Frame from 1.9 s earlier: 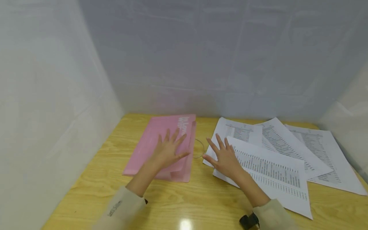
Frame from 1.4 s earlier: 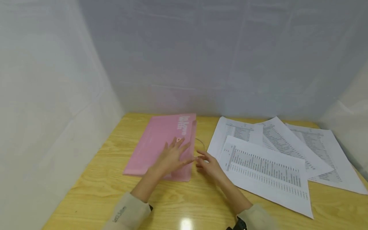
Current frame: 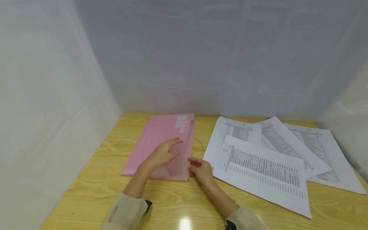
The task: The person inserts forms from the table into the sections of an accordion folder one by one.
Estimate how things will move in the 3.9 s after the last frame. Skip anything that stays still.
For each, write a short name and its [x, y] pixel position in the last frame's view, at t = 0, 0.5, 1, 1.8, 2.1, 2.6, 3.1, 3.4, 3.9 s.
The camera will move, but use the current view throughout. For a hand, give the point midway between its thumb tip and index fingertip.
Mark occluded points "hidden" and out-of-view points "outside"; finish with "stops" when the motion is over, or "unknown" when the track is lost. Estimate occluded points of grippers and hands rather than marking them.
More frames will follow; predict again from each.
left hand: [177, 145] [171, 142] [166, 137] [153, 129] [149, 129] [143, 128] stops
right hand: [184, 162] [184, 162] [184, 162] [184, 162] [184, 162] [184, 162] [183, 161] [183, 160] [213, 146]

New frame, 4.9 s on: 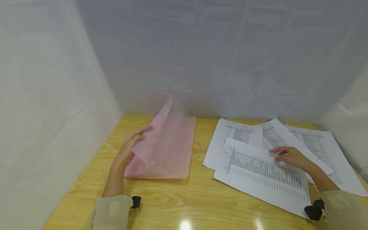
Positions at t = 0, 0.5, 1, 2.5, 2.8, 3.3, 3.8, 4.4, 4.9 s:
printed paper form: [265, 173] [265, 173] [265, 173] [252, 165] [244, 164] [242, 164] [239, 161] [235, 152] [233, 143]
right hand: [264, 154] [264, 156] [265, 156] [262, 157] [258, 159] [257, 159] [255, 159] [254, 149] [253, 141]

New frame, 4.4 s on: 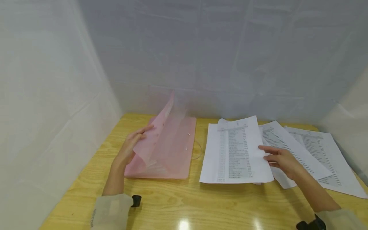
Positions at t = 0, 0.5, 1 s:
printed paper form: [235, 152] [233, 143] [226, 134]
right hand: [254, 149] [253, 142] [247, 133]

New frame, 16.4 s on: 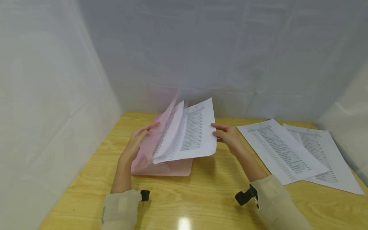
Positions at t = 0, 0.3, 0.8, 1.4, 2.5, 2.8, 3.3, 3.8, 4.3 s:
printed paper form: [191, 132] [192, 130] [187, 132] [183, 133] [179, 134] stops
right hand: [206, 128] [207, 126] [201, 129] [195, 130] [184, 133] [182, 133] [179, 134] [178, 135] [183, 134]

